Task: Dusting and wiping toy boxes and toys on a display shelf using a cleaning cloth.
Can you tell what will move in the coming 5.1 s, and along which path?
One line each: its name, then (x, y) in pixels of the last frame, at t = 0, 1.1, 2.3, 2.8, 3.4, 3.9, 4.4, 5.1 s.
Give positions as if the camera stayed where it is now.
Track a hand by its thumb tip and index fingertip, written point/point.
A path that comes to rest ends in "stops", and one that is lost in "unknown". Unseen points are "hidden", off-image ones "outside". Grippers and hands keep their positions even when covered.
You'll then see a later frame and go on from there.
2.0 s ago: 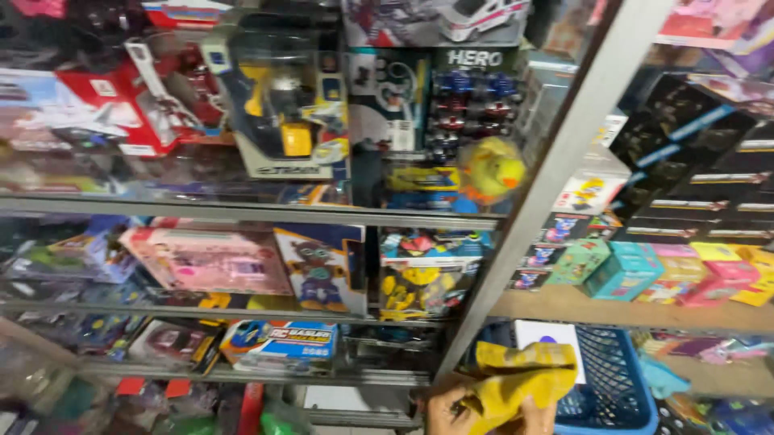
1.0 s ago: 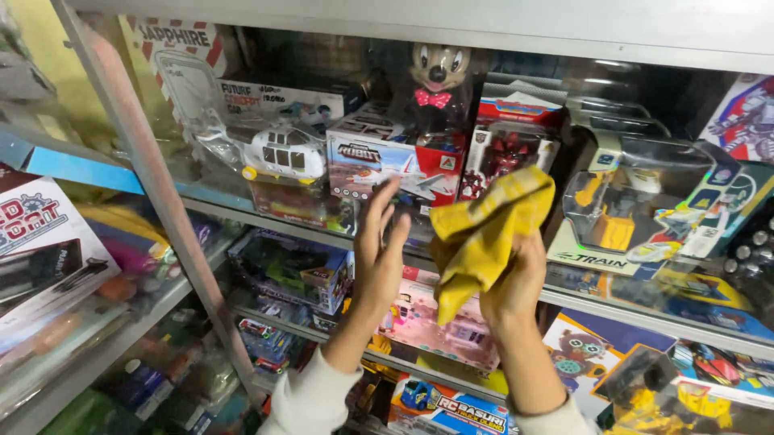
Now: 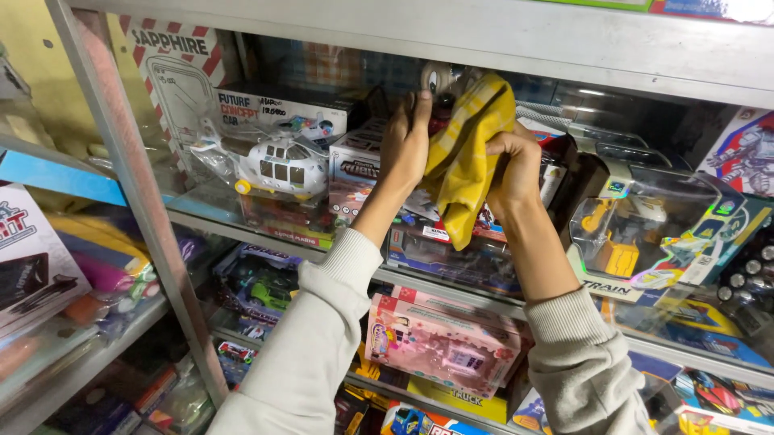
yellow checked cleaning cloth: (469, 151) (512, 191) (486, 195) (476, 196) (423, 175) (463, 279) outside outside
plastic-wrapped Mickey Mouse toy: (443, 97) (473, 121) (463, 123) (450, 121) (387, 108) (428, 187) (655, 366) outside
left hand: (425, 94)/(416, 91) (460, 109)/(446, 100) (445, 115)/(430, 109) (422, 123)/(411, 113) (366, 128)/(421, 105) (385, 220)/(435, 196) (593, 392)/(566, 340) outside
right hand: (491, 146)/(479, 118) (547, 183)/(536, 163) (513, 162)/(501, 149) (496, 171)/(487, 151) (418, 143)/(416, 82) (468, 260)/(459, 184) outside/(710, 404) outside

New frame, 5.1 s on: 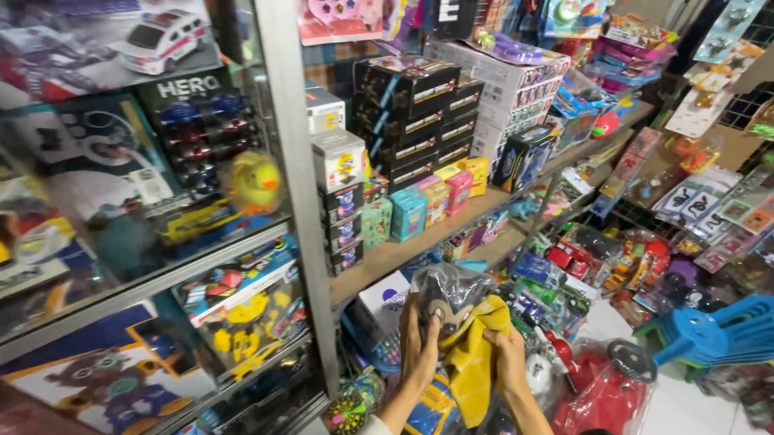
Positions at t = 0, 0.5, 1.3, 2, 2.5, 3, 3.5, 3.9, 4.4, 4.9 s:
yellow checked cleaning cloth: (474, 356) (517, 357) (506, 336) (517, 332) (536, 350) (499, 372) (367, 356) (191, 336) outside outside
plastic-wrapped Mickey Mouse toy: (445, 301) (503, 306) (484, 304) (498, 313) (498, 313) (498, 313) hidden hidden hidden hidden
red and white robot airplane box: (2, 290) (2, 290) (2, 290) (2, 290) (2, 290) (2, 290) (2, 290) (2, 290) (2, 290) outside
left hand: (437, 317)/(416, 294) (493, 328)/(475, 307) (487, 331)/(466, 321) (515, 337)/(488, 321) (518, 371)/(503, 347) (479, 380)/(469, 363) (347, 411)/(324, 371) outside/(32, 389) outside outside
right hand: (490, 330)/(483, 314) (531, 332)/(524, 318) (502, 311)/(494, 307) (528, 315)/(525, 308) (555, 333)/(554, 325) (520, 363)/(505, 354) (376, 376)/(376, 352) (210, 325)/(190, 320) outside outside

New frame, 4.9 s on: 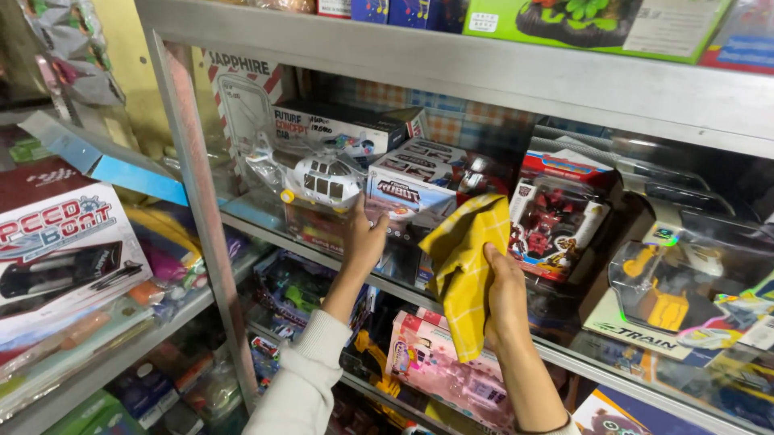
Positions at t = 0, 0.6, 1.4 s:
yellow checked cleaning cloth: (468, 266) (469, 316) (405, 322)
red and white robot airplane box: (417, 199) (405, 223) (348, 232)
left hand: (385, 213)/(360, 190) (359, 231)/(332, 216) (287, 241)/(257, 226)
right hand: (490, 247)/(474, 247) (496, 298)/(479, 287) (429, 307)/(419, 289)

